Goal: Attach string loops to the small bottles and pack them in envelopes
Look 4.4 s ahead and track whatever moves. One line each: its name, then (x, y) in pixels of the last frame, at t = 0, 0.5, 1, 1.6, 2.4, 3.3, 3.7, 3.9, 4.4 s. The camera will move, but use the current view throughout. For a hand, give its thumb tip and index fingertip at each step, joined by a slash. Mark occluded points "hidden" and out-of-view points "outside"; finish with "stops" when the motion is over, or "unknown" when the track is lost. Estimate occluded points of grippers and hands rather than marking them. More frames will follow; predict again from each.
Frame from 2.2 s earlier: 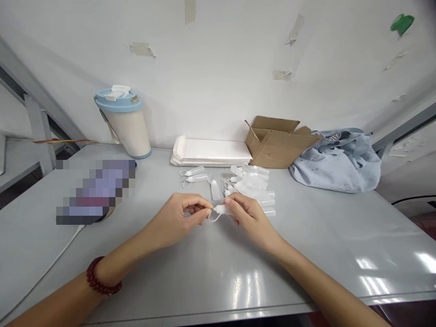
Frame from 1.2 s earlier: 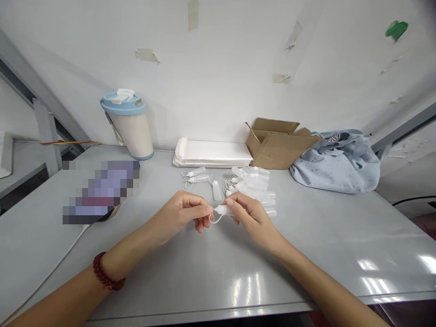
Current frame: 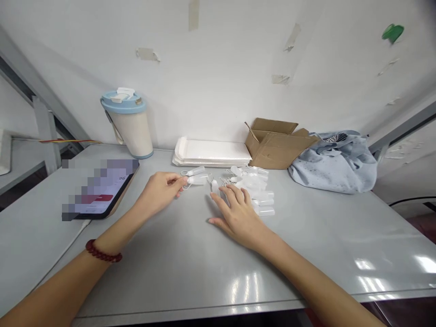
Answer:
small translucent bottle with white cap: (215, 187) (215, 188) (231, 186) (233, 190) (229, 193) (222, 201) (221, 205) stops
left hand: (190, 178)/(185, 190) (190, 187)/(175, 200) (200, 190)/(204, 187) (209, 194)/(205, 205) (209, 190)/(202, 205) (206, 190)/(201, 205) (207, 193)/(201, 208) (207, 193)/(202, 207) (209, 192)/(204, 205)
right hand: (210, 218)/(212, 194) (213, 212)/(214, 195) (235, 189)/(232, 184) (237, 187)/(234, 188) (233, 192)/(229, 191) (222, 205)/(222, 207) (220, 209)/(221, 212) stops

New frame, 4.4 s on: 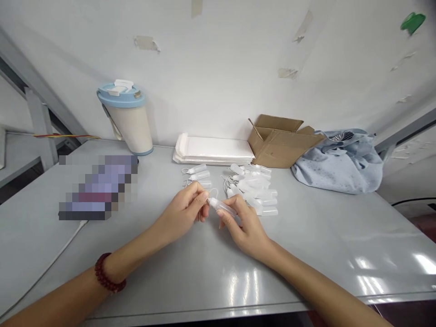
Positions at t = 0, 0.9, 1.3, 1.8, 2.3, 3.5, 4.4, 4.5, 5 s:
small translucent bottle with white cap: (223, 207) (223, 203) (225, 200) (204, 178) (204, 187) hidden hidden hidden hidden
left hand: (211, 192)/(206, 205) (210, 188)/(206, 205) (210, 193)/(205, 206) (195, 177)/(192, 188) (192, 179)/(188, 173) (209, 191)/(208, 195) (210, 195)/(209, 193) (209, 195)/(209, 193) (213, 199)/(210, 198)
right hand: (220, 211)/(221, 213) (220, 209)/(219, 201) (223, 206)/(223, 198) (235, 194)/(234, 189) (228, 206)/(228, 199) (239, 185)/(233, 193) (237, 186)/(233, 198) (236, 186)/(233, 198) (233, 189)/(230, 202)

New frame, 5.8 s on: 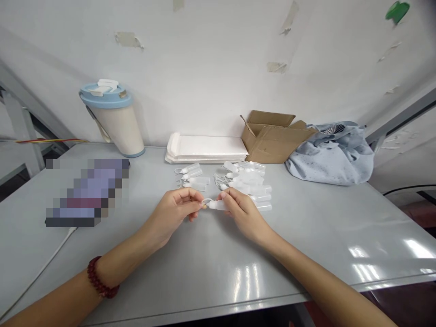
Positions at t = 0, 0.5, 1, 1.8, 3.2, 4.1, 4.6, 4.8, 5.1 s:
small translucent bottle with white cap: (219, 205) (221, 202) (217, 197) (193, 173) stops
left hand: (205, 203)/(202, 205) (203, 192)/(206, 196) (202, 190)/(200, 198) (178, 177)/(177, 174) (204, 193)/(204, 201) (205, 193)/(205, 202) (207, 196)/(204, 207) (208, 200)/(206, 210) (208, 201)/(204, 214)
right hand: (223, 193)/(218, 204) (225, 188)/(224, 202) (228, 184)/(223, 191) (229, 201)/(224, 191) (229, 182)/(225, 193) (230, 183)/(225, 195) (229, 183)/(224, 194) (228, 185)/(223, 199) (227, 185)/(223, 200)

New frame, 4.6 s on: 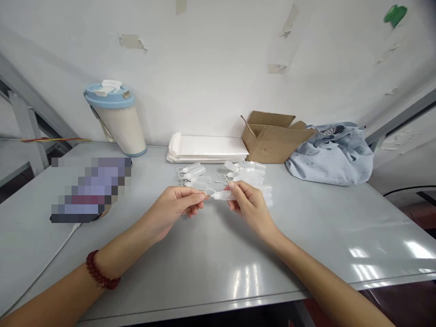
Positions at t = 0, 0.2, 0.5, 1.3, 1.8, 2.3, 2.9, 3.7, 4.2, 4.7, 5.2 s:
small translucent bottle with white cap: (224, 195) (223, 197) (224, 199) (224, 201) (224, 203) (225, 202) (226, 201) (223, 203) (213, 198) (202, 193) (202, 193)
small translucent bottle with white cap: hidden hidden hidden hidden hidden hidden hidden hidden hidden (241, 157) (226, 178)
left hand: (208, 194)/(206, 206) (209, 198)/(207, 208) (209, 199)/(205, 212) (208, 202)/(208, 209) (209, 204)/(209, 212) (212, 204)/(211, 212) (211, 203)/(210, 212) (205, 206)/(208, 211) unknown
right hand: (230, 182)/(225, 193) (229, 184)/(223, 197) (228, 184)/(223, 199) (223, 186)/(220, 199) (223, 187)/(221, 201) (226, 185)/(224, 198) (226, 184)/(224, 198) (223, 186)/(222, 199) (226, 180)/(226, 170) (242, 167)/(230, 159) (233, 184)/(228, 175)

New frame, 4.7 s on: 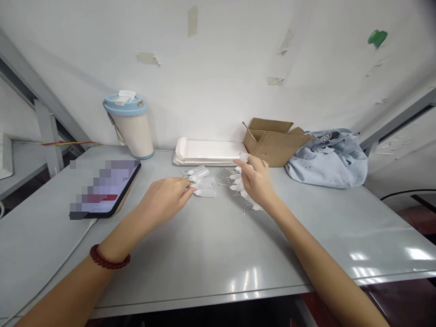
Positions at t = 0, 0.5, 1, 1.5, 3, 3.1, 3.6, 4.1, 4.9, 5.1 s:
small translucent bottle with white cap: (243, 160) (230, 179) (227, 185) (230, 186) (229, 189) (229, 190) (224, 192) stops
left hand: (193, 188)/(186, 197) (213, 198)/(211, 181) (212, 195)/(211, 190) (213, 192)/(212, 203) (213, 191)/(211, 205) (213, 191)/(212, 204) (211, 193)/(210, 207) (211, 193)/(208, 207) (207, 186)/(205, 196) (209, 187)/(205, 201)
right hand: (245, 169)/(233, 162) (237, 185)/(232, 177) (236, 183)/(230, 184) (241, 179)/(236, 187) (238, 180)/(235, 193) (237, 182)/(234, 192) (233, 185)/(230, 196) (229, 189)/(230, 205) (226, 190)/(231, 209) (228, 187)/(233, 207)

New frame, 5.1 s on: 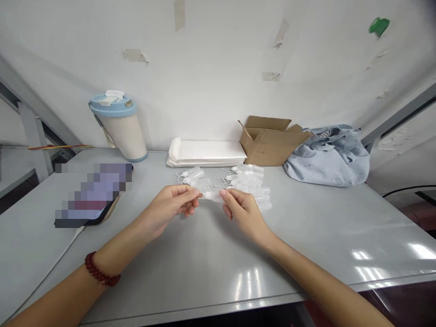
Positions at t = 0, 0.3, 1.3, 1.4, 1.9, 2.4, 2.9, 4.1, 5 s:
small translucent bottle with white cap: (215, 195) (213, 200) (202, 179) (200, 184) (200, 182) hidden hidden hidden hidden
small translucent bottle with white cap: hidden hidden (237, 187) (236, 187) (236, 184) (225, 188) (225, 187) (223, 190) (220, 195)
left hand: (202, 190)/(198, 205) (203, 195)/(197, 208) (190, 179)/(187, 190) (190, 180)/(187, 191) (185, 183)/(183, 186) (202, 194)/(203, 189) (203, 193)/(204, 201) (204, 191)/(205, 202) (205, 197)/(205, 208)
right hand: (222, 190)/(227, 211) (219, 195)/(223, 212) (232, 188)/(231, 185) (234, 191)/(231, 186) (238, 189)/(232, 183) (228, 184)/(224, 186) (230, 183)/(227, 185) (227, 189)/(223, 188) (224, 194)/(219, 193)

